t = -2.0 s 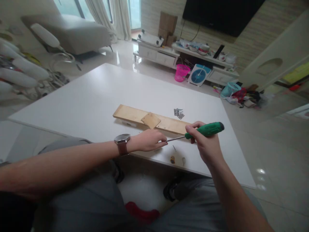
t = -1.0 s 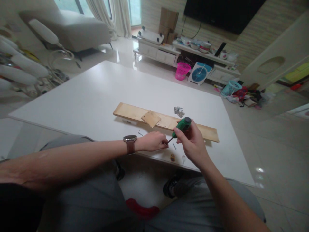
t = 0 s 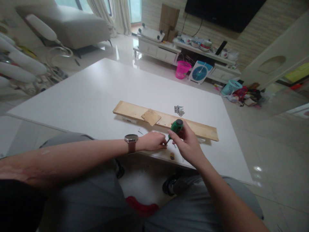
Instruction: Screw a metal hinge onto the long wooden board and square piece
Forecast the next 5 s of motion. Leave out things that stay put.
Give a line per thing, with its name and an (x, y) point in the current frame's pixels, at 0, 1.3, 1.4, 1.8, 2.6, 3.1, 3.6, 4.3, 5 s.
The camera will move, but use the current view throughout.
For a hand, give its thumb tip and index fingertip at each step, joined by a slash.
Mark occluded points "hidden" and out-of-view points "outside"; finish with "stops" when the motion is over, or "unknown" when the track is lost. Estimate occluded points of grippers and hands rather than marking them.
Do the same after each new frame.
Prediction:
green-handled screwdriver: (175, 128) (175, 129) (175, 129) (175, 128) (181, 126) (182, 126) stops
square wooden piece: (152, 117) (152, 117) (152, 117) (152, 117) (152, 117) (152, 112) (151, 117) (144, 112) (144, 112)
metal hinge: hidden hidden (157, 143) (154, 139) stops
left hand: (166, 147)/(164, 147) (154, 148)/(157, 147) (154, 146)/(158, 144) (151, 137)/(152, 138) (151, 137)/(154, 137) (155, 124)/(157, 126) (155, 124)/(157, 118) (150, 137)/(152, 139) (151, 137)/(152, 138)
right hand: (169, 132)/(173, 132) (169, 131)/(173, 132) (168, 132)/(173, 132) (168, 132)/(172, 132) (176, 128)/(179, 126) stops

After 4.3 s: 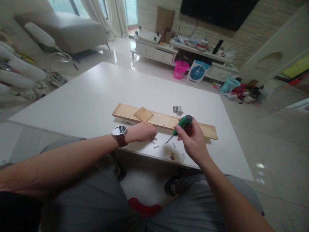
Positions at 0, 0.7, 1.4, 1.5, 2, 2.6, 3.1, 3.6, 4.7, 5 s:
green-handled screwdriver: (182, 125) (182, 125) (185, 124) (188, 123) (200, 106) (193, 100) (190, 105) (188, 105) (178, 101) (177, 101)
metal hinge: (154, 140) (153, 141) (155, 139) (156, 138) (162, 122) (162, 123) (163, 125) stops
small metal screw: (167, 143) (167, 143) (168, 141) (169, 140) (175, 125) (167, 119) (168, 122) (166, 122) (168, 123) (169, 123)
left hand: (150, 138)/(152, 140) (151, 137)/(152, 139) (152, 136)/(153, 138) (153, 135)/(154, 137) (159, 121)/(160, 122) (160, 126)/(161, 125) (158, 128)/(161, 131) (157, 128)/(159, 132) (161, 129)/(160, 132) (162, 129)/(160, 132)
right hand: (175, 126)/(179, 125) (175, 126)/(179, 125) (178, 125)/(182, 123) (181, 123)/(185, 121) (193, 103)/(197, 105) (188, 96)/(192, 97) (185, 103)/(189, 102) (183, 103)/(186, 102) (171, 101)/(182, 84) (170, 101)/(177, 86)

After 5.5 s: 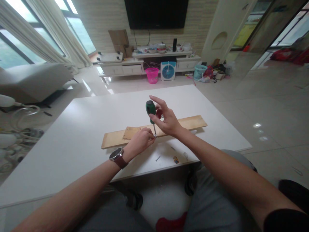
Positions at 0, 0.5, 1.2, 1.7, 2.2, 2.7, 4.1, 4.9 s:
left hand: (154, 139)/(154, 143) (155, 139)/(155, 141) (153, 141)/(156, 140) (152, 140)/(155, 140) (152, 140)/(156, 140) (152, 141)/(155, 140) (152, 141)/(155, 140) (158, 128)/(158, 130)
right hand: (151, 116)/(147, 98) (154, 114)/(150, 100) (158, 113)/(151, 101) (159, 114)/(151, 99) (158, 114)/(152, 101) (158, 114)/(153, 100) (156, 117)/(153, 101) (153, 120)/(154, 102)

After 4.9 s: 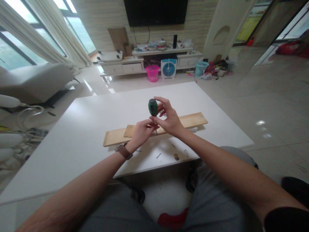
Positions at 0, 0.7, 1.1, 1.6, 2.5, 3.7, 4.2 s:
right hand: (153, 117)/(154, 99) (153, 121)/(153, 105) (157, 122)/(153, 107) (155, 123)/(153, 111) (157, 122)/(154, 112) (155, 121)/(153, 110) (153, 121)/(155, 112)

